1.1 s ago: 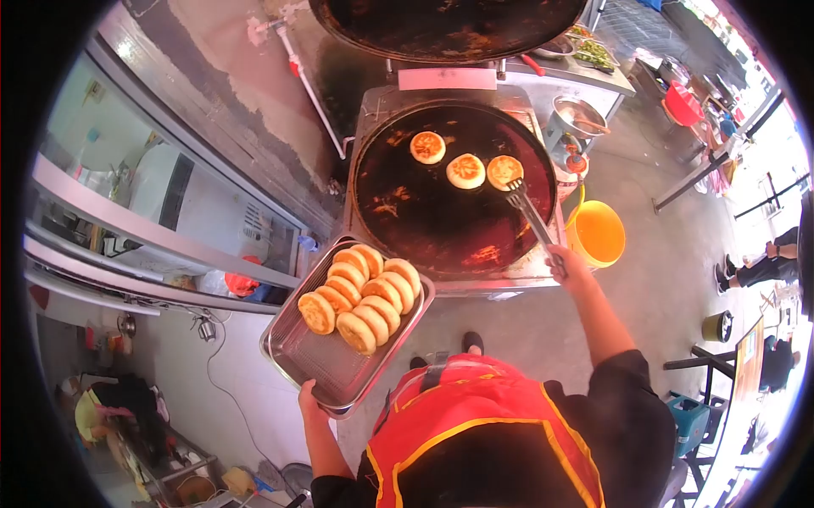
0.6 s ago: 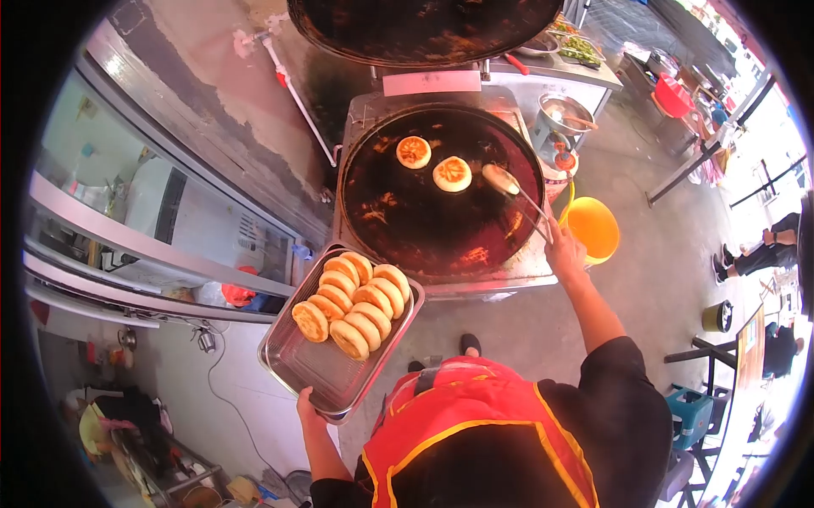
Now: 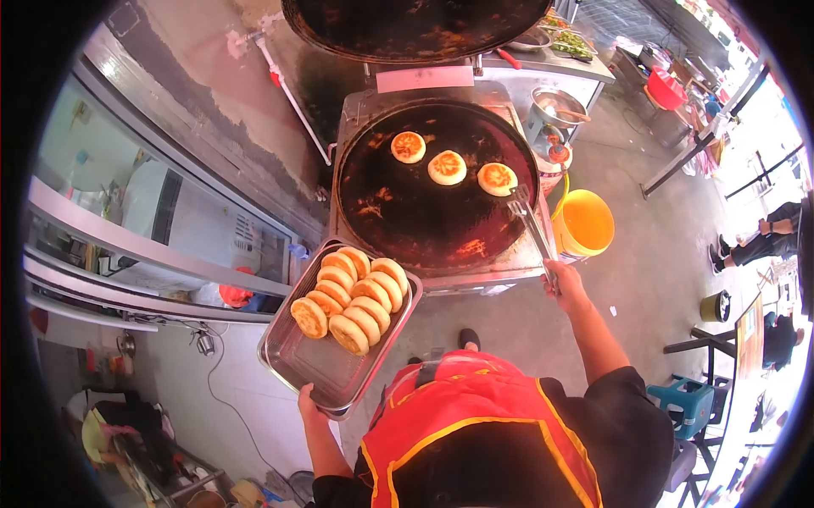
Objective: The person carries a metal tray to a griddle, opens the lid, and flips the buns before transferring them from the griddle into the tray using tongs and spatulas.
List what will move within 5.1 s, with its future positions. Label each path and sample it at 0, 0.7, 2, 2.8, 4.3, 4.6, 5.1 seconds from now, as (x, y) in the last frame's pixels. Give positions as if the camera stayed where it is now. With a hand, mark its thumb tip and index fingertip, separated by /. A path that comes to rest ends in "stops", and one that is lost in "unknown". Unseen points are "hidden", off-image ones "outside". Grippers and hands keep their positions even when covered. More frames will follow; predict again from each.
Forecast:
metal slotted tongs: (534, 232) (512, 210) (424, 207) (383, 306) (457, 243) (449, 243) (427, 217)
round golden bun: (497, 179) (498, 173) (297, 320) (294, 324) (300, 321) stops
round golden bun: (408, 147) (408, 147) (408, 147) (335, 291) (347, 347) stops
round golden bun: (446, 168) (446, 168) (446, 168) (446, 168) (446, 168) (446, 168) (400, 185)
right hand: (548, 261)/(547, 269) (516, 233)/(516, 236) (437, 225)/(438, 230) (442, 324)/(441, 323) (488, 266)/(489, 276) (475, 266)/(475, 273) (444, 240)/(443, 243)

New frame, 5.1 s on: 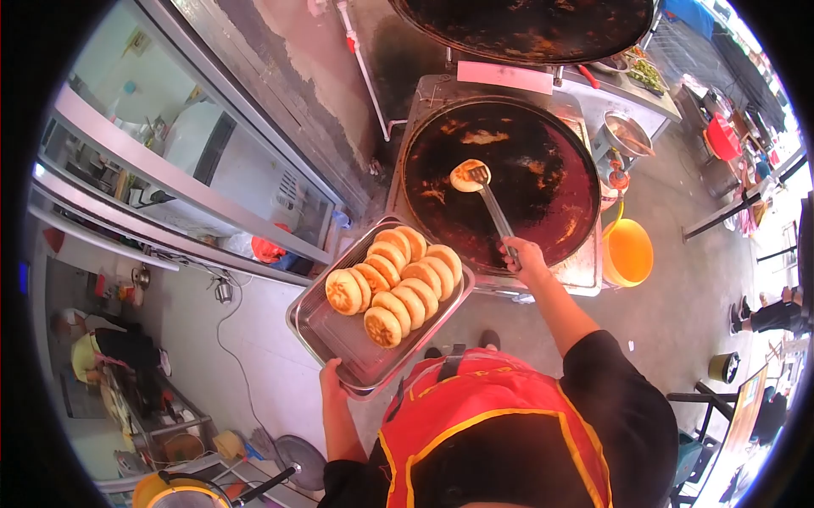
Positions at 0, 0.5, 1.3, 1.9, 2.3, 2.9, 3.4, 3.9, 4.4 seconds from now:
metal slotted tongs: (496, 213) (536, 228) (544, 251) (538, 243) (540, 218) (551, 254) (544, 262) (527, 242) (477, 266)
round golden bun: (469, 175) (510, 188) (513, 189) (513, 188) (514, 174) (503, 195) (503, 195) (503, 195) (432, 225)
right hand: (508, 240)/(506, 242) (563, 265)/(568, 242) (557, 289)/(556, 297) (546, 272)/(544, 278) (551, 261)/(556, 246) (568, 297)/(576, 291) (557, 303)/(558, 307) (538, 266)/(532, 276) (508, 311)/(511, 312)

